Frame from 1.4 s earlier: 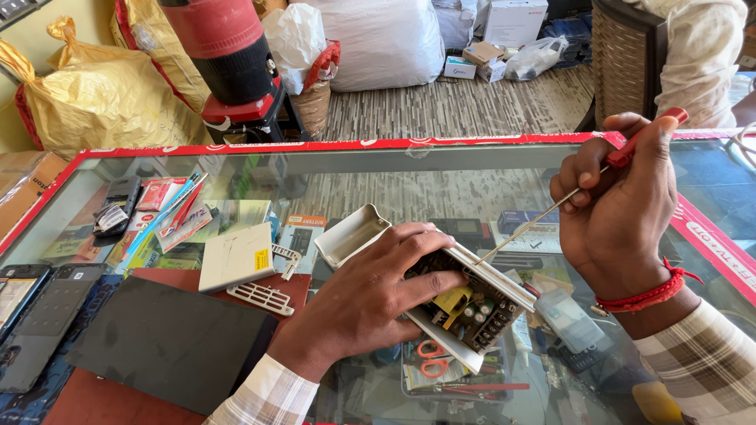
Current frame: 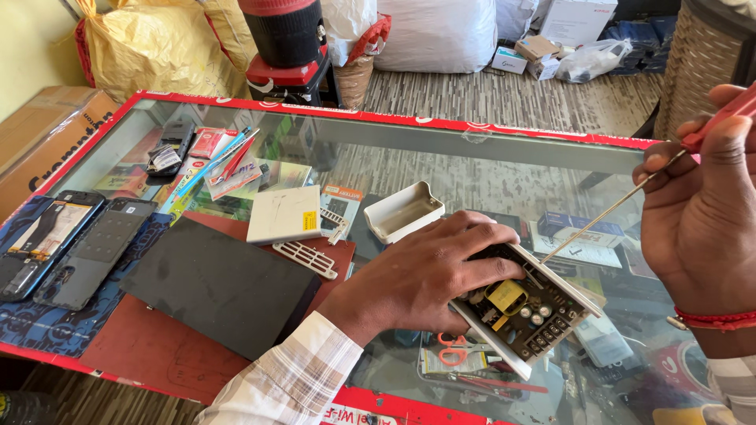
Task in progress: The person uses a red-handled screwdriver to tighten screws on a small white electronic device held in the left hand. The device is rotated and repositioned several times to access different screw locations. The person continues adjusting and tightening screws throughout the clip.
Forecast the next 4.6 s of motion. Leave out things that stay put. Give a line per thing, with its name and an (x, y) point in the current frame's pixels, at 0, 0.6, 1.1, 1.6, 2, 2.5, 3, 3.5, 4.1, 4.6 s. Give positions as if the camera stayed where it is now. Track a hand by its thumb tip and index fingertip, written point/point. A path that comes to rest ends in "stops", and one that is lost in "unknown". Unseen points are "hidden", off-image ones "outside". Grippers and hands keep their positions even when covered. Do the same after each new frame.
red-handled screwdriver: (693, 143) (684, 143) (678, 141) (674, 138) (678, 138) (688, 145) (672, 148) (665, 153) (661, 159) (640, 164)
open white power supply with circuit board: (515, 305) (515, 304) (515, 303) (516, 301) (525, 303) (544, 309) (548, 319) (544, 322) (544, 323) (536, 324)
left hand: (479, 322)/(521, 273) (481, 326)/(521, 274) (480, 325)/(521, 273) (483, 325)/(523, 272) (490, 321)/(530, 273) (509, 331)/(543, 281) (507, 349)/(547, 290) (504, 354)/(545, 291) (506, 360)/(541, 294) (510, 370)/(528, 294)
right hand: (734, 144)/(711, 128) (714, 137)/(710, 123) (706, 133)/(703, 128) (699, 128)/(693, 115) (701, 132)/(704, 107) (700, 149)/(705, 114) (690, 152)/(683, 123) (676, 157)/(667, 128) (656, 165)/(655, 134) (633, 169)/(626, 158)

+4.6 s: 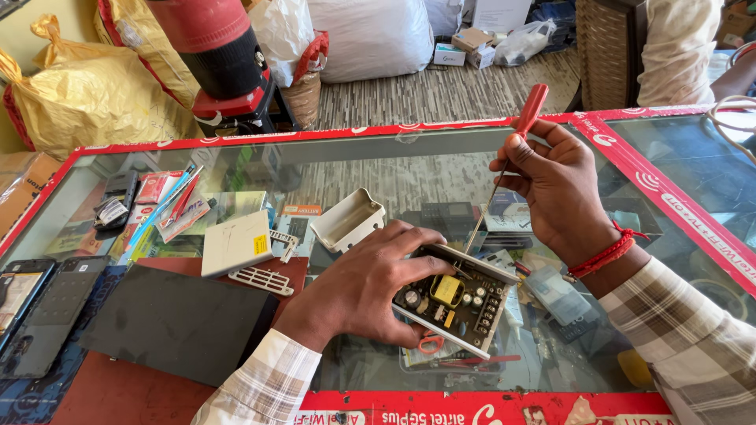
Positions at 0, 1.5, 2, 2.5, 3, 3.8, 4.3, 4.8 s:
red-handled screwdriver: (521, 132) (542, 121) (490, 149) (461, 218) (459, 223) stops
left hand: (433, 345)/(442, 270) (416, 328)/(430, 264) (423, 327)/(437, 262) (423, 326)/(436, 263) (420, 324)/(439, 264) (423, 323)/(441, 269) (419, 326)/(439, 271) (421, 329)/(438, 272)
right hand: (514, 137)/(511, 129) (536, 131)/(529, 116) (481, 163)/(474, 160) (461, 241)/(460, 229) (459, 256)/(452, 241) (453, 258)/(442, 244) (457, 262)/(445, 248) (457, 260)/(441, 242)

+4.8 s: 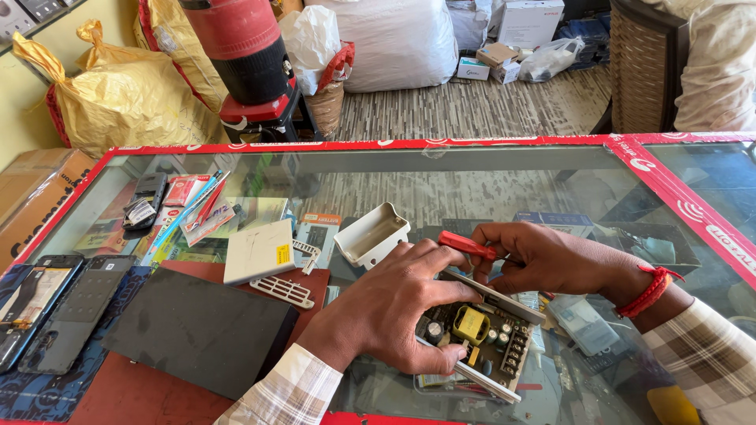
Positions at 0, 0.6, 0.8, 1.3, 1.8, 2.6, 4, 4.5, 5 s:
red-handled screwdriver: (487, 253) (486, 254) (487, 254) (486, 256) (485, 253) (480, 258) (492, 220) (497, 220) (490, 225)
small metal screw: hidden hidden hidden hidden hidden hidden hidden (471, 260) (434, 244)
left hand: (451, 362)/(470, 301) (450, 363)/(468, 299) (451, 361)/(471, 300) (449, 362)/(468, 301) (449, 362)/(470, 302) (454, 357)/(469, 295) (449, 357)/(469, 307) (465, 277)/(460, 261) (431, 246)/(424, 244)
right hand: (488, 289)/(472, 268) (489, 290)/(466, 271) (489, 291)/(466, 269) (493, 292)/(470, 273) (494, 295)/(465, 266) (479, 308)/(467, 268) (486, 248)/(478, 232) (483, 256)/(482, 236) (472, 249)/(471, 233)

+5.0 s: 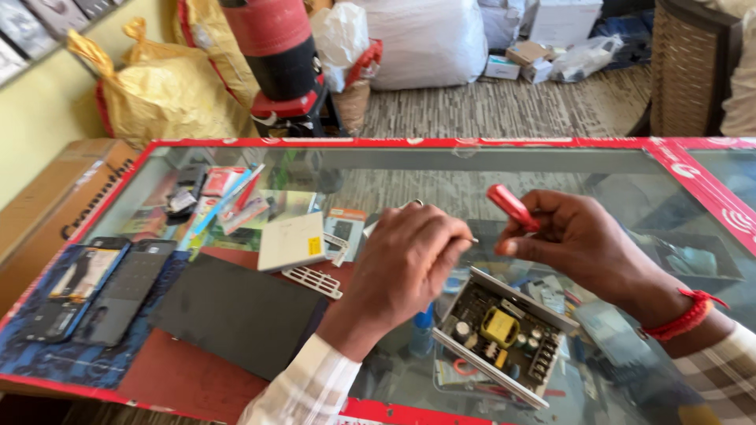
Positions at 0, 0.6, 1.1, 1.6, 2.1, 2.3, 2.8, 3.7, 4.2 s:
red-handled screwdriver: (528, 223) (542, 218) (551, 273) (521, 299) (512, 311) (513, 313) (514, 314) (524, 318) (527, 320)
left hand: (471, 242)/(463, 239) (331, 274)/(330, 278) (452, 253)/(442, 255) (437, 232)/(431, 231) (441, 238)/(429, 241) (442, 238)/(428, 242) (451, 240)/(429, 247) stops
right hand: (509, 247)/(508, 232) (522, 238)/(521, 228) (540, 305)/(535, 290) (544, 327)/(503, 294) (525, 323)/(505, 308) (524, 319)/(505, 304) (529, 322)/(520, 308) (548, 335)/(513, 299) (560, 338)/(528, 306)

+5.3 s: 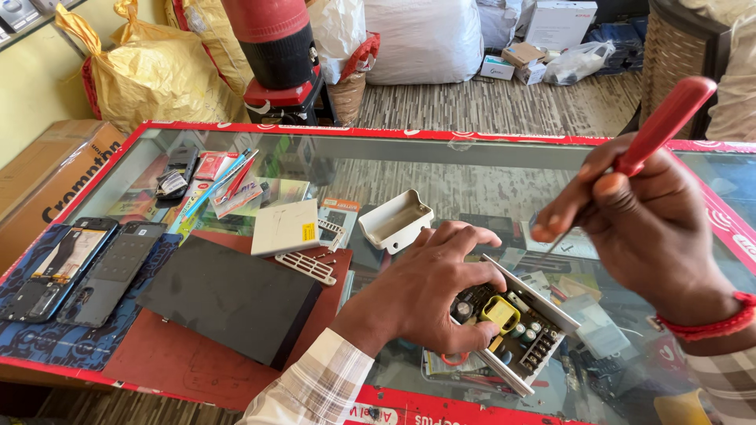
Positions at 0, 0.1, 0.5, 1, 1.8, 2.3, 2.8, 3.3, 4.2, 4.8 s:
red-handled screwdriver: (627, 164) (609, 178) (557, 214) (544, 237) (536, 238) (559, 196) (564, 186) stops
right hand: (619, 181)/(592, 176) (601, 195)/(569, 192) (546, 235)/(527, 234) (543, 259)/(517, 252) (523, 257)/(509, 248) (547, 210)/(531, 208) (554, 197)/(538, 201) (554, 197)/(535, 201) (557, 192)/(541, 200) (551, 201)/(537, 202)

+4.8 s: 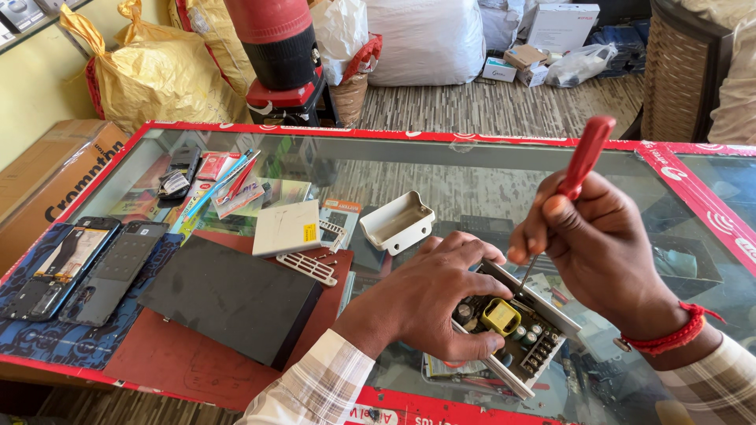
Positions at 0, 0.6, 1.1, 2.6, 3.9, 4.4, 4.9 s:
red-handled screwdriver: (569, 189) (556, 224) (559, 216) (560, 216) (693, 147) (672, 152) (645, 154)
left hand: (491, 351)/(502, 301) (492, 352)/(503, 301) (493, 351)/(502, 300) (495, 353)/(503, 300) (475, 239)/(471, 236) (326, 255)/(322, 245) (383, 240)/(369, 233)
right hand: (555, 202)/(540, 202) (542, 253)/(543, 253) (553, 239)/(542, 237) (548, 239)/(538, 243) (655, 166)/(633, 179) (641, 170)/(622, 187) (624, 175)/(606, 180)

